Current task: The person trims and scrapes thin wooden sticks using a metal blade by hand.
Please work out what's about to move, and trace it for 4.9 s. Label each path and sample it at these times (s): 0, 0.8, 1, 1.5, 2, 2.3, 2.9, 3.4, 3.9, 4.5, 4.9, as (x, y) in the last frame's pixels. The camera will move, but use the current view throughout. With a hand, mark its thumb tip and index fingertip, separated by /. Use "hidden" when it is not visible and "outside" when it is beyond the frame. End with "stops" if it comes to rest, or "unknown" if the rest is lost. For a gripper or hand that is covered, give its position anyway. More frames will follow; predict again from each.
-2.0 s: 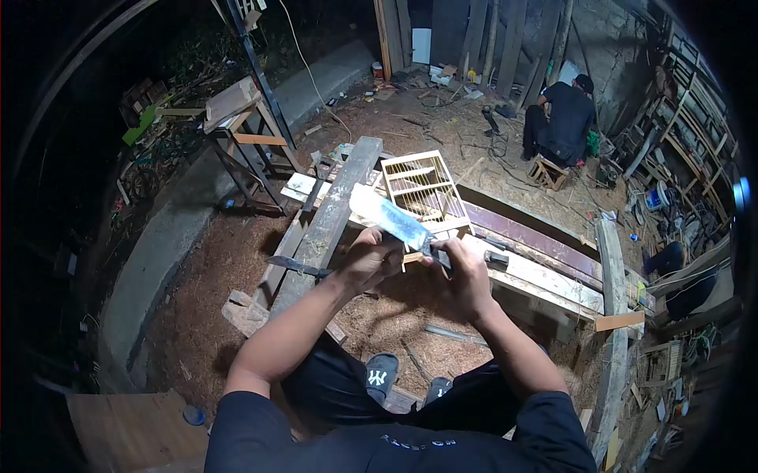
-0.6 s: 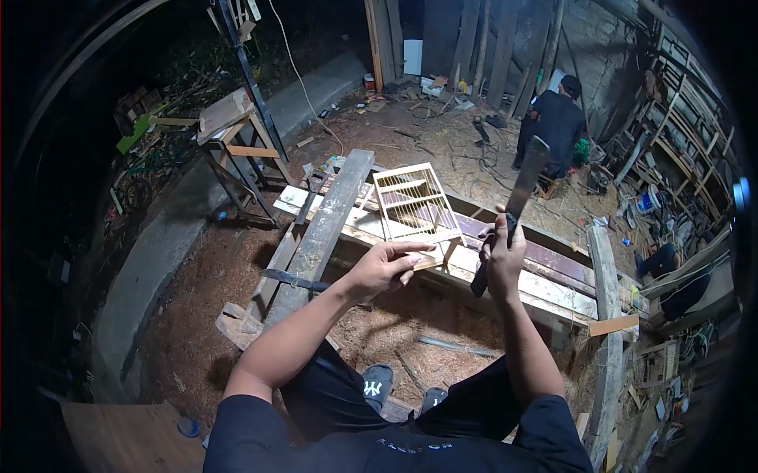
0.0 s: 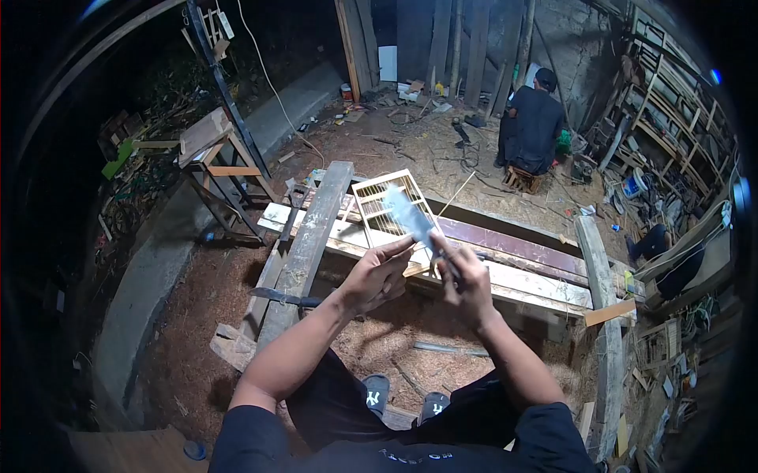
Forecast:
metal cleaver with black handle: (424, 234) (432, 241) (440, 234) (524, 223) (535, 229) (537, 233) (533, 238) (541, 237) (542, 226) (447, 249) (443, 247)
thin wooden stick: (437, 216) (447, 222) (444, 225) (467, 237) (466, 239) (457, 230) (454, 218) (466, 221) (479, 233) (461, 216) (463, 218)
left hand: (403, 253)/(418, 244) (413, 261)/(429, 251) (414, 260)/(432, 249) (419, 271)/(438, 251) (415, 249)/(415, 258) (405, 231)/(404, 238) (392, 207)/(403, 206) (411, 215)/(419, 212) (431, 257)/(441, 251) (425, 251)/(426, 260) (424, 257)/(426, 265)
right hand: (436, 266)/(434, 235) (453, 269)/(448, 239) (458, 261)/(453, 231) (535, 223)/(506, 216) (516, 222)/(514, 229) (517, 223)/(518, 222) (516, 226)/(518, 224) (527, 224)/(529, 221) (527, 215)/(525, 209) (450, 269)/(481, 222) (446, 268)/(484, 219)

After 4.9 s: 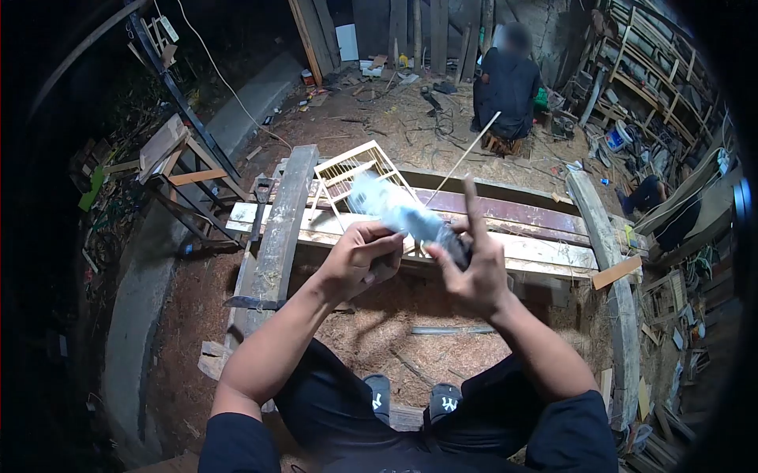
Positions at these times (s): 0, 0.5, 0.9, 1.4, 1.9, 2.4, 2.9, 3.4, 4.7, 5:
metal cleaver with black handle: (422, 223) (419, 224) (502, 175) (529, 192) (462, 203) (420, 233) (418, 235) (425, 232) (540, 234) (530, 257)
thin wooden stick: (444, 181) (444, 180) (459, 188) (466, 219) (446, 208) (436, 207) (433, 205) (440, 214) (483, 252) (474, 276)
left hand: (398, 240)/(403, 250) (400, 237)/(399, 254) (400, 247)/(418, 226) (413, 257)/(428, 242) (418, 244)/(432, 226) (408, 239)/(403, 256) (402, 245)/(417, 242) (409, 249)/(425, 237) (440, 268)/(453, 260) (436, 304)/(449, 294)
right hand: (429, 251)/(473, 178) (423, 253)/(474, 178) (491, 188)/(507, 163) (499, 184)/(496, 187) (468, 213)/(452, 234) (419, 254)/(437, 236) (418, 252)/(441, 235) (424, 253)/(448, 239) (521, 242)/(518, 245) (512, 258)/(509, 261)

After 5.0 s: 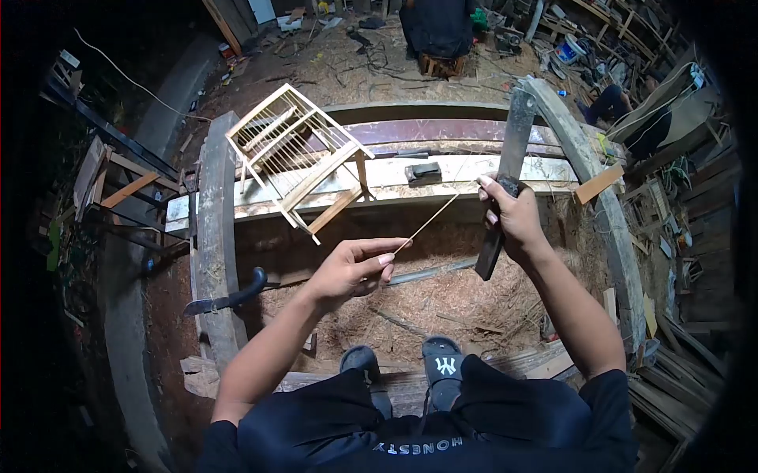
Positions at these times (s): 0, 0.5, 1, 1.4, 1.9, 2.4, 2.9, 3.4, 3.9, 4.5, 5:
metal cleaver with black handle: (508, 175) (451, 233) (448, 247) (429, 250) (433, 256) (458, 250) (531, 244) (528, 234) (445, 262) (438, 278) (441, 263)
thin wooden stick: (436, 214) (452, 224) (452, 228) (434, 234) (434, 239) (461, 244) (484, 251) (488, 247) (460, 234) stops
left hand: (392, 263)/(407, 245) (424, 267)/(432, 250) (429, 269)/(437, 258) (413, 270)/(421, 263) (412, 277)/(416, 276) (438, 280)/(442, 280) (458, 281)/(463, 269) (444, 284)/(452, 281) (427, 283)/(433, 279) (422, 283)/(421, 272) (422, 287)/(424, 273)
right hand: (484, 180)/(480, 185) (465, 240)/(467, 224) (452, 261)/(476, 230) (433, 266)/(455, 231) (431, 273)/(453, 236) (459, 268)/(483, 236) (514, 240)/(508, 246) (510, 227)/(504, 236) (442, 280)/(453, 281) (436, 289)/(449, 282) (434, 283)/(448, 281)

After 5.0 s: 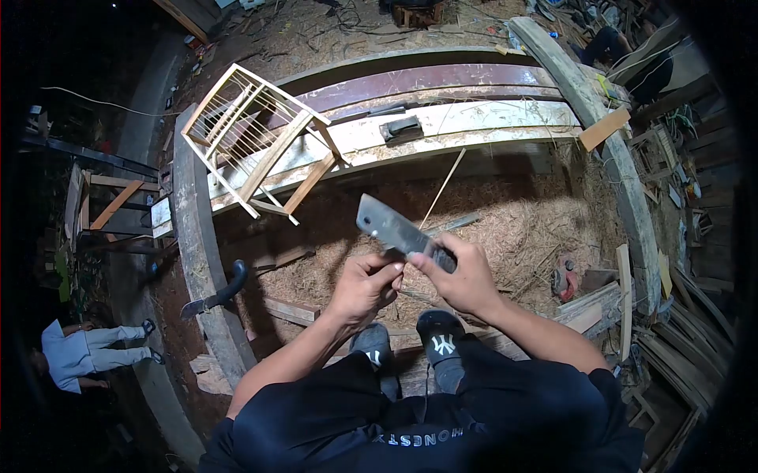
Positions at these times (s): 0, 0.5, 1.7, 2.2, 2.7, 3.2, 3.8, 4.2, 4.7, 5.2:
metal cleaver with black handle: (416, 242) (443, 203) (522, 206) (523, 210) (531, 215) (531, 214) (534, 213) (543, 212) (493, 223) (441, 232)
thin wooden stick: (432, 206) (430, 208) (408, 217) (409, 220) (415, 219) (414, 219) (402, 213) (442, 230) (434, 230) (417, 215)
left hand: (397, 271)/(399, 254) (402, 270)/(410, 256) (321, 229)/(330, 223) (307, 227)/(321, 212) (319, 227)/(325, 205) (318, 226)/(325, 208) (317, 223)/(319, 202) (368, 262)/(375, 257) (396, 271)/(408, 257) (386, 257)/(399, 247)
right hand: (407, 270)/(428, 263) (439, 226)/(448, 236) (503, 195)/(494, 194) (503, 201)/(496, 198) (514, 200)/(509, 202) (513, 200)/(509, 203) (512, 202)/(509, 201) (521, 199)/(518, 199) (484, 205)/(465, 211) (450, 243)/(429, 251)

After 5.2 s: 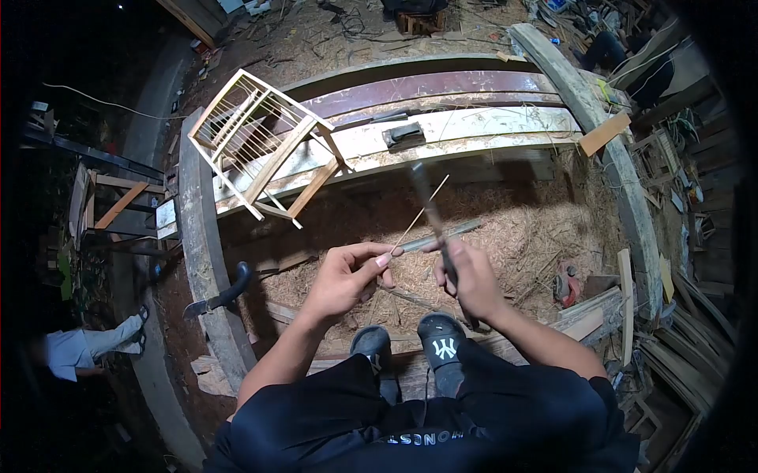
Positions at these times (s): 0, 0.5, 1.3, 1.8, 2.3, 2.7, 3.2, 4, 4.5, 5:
metal cleaver with black handle: (439, 234) (400, 266) (405, 253) (404, 256) (480, 203) (495, 210) (385, 179) (190, 247) (151, 272) (127, 239)
thin wooden stick: (417, 218) (420, 214) (417, 214) (419, 214) (416, 213) (435, 236) (317, 247) (193, 324) (167, 340) (139, 326)
left hand: (386, 258)/(399, 249) (390, 274)/(393, 242) (388, 271)/(395, 257) (392, 272)/(402, 255) (387, 260)/(397, 242) (393, 278)/(406, 265) (278, 296)/(285, 289) (203, 375)/(203, 364) (189, 387)/(188, 376) (156, 379)/(155, 365)
right hand: (448, 244)/(428, 253) (402, 284)/(419, 272) (402, 275)/(420, 268) (409, 266)/(420, 260) (471, 207)/(459, 219) (462, 217)/(458, 221) (352, 195)/(350, 199) (183, 269)/(196, 272) (144, 289)/(160, 295) (122, 268)/(138, 268)

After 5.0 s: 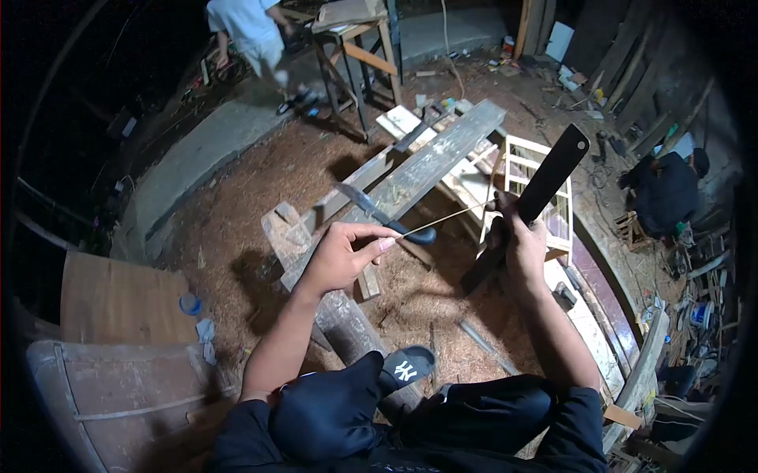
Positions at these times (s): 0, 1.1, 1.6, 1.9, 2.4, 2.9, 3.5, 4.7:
metal cleaver with black handle: (529, 206) (617, 271) (627, 284) (627, 287) (629, 296) (631, 289) (665, 287) (671, 321)
thin wooden stick: (445, 219) (651, 236) (655, 266) (658, 267) (662, 271) (663, 276) (658, 271) (644, 304)
left hand: (390, 245)/(398, 237) (603, 269)/(611, 264) (604, 286)/(613, 289) (607, 289)/(615, 289) (606, 294)/(610, 299) (619, 294)/(622, 300) (613, 286)/(623, 280) (603, 290)/(604, 288)
right hand: (502, 200)/(494, 207) (612, 293)/(629, 291) (621, 309)/(634, 313) (619, 310)/(634, 317) (621, 316)/(637, 322) (626, 311)/(639, 316) (660, 304)/(658, 303) (669, 303)/(655, 311)

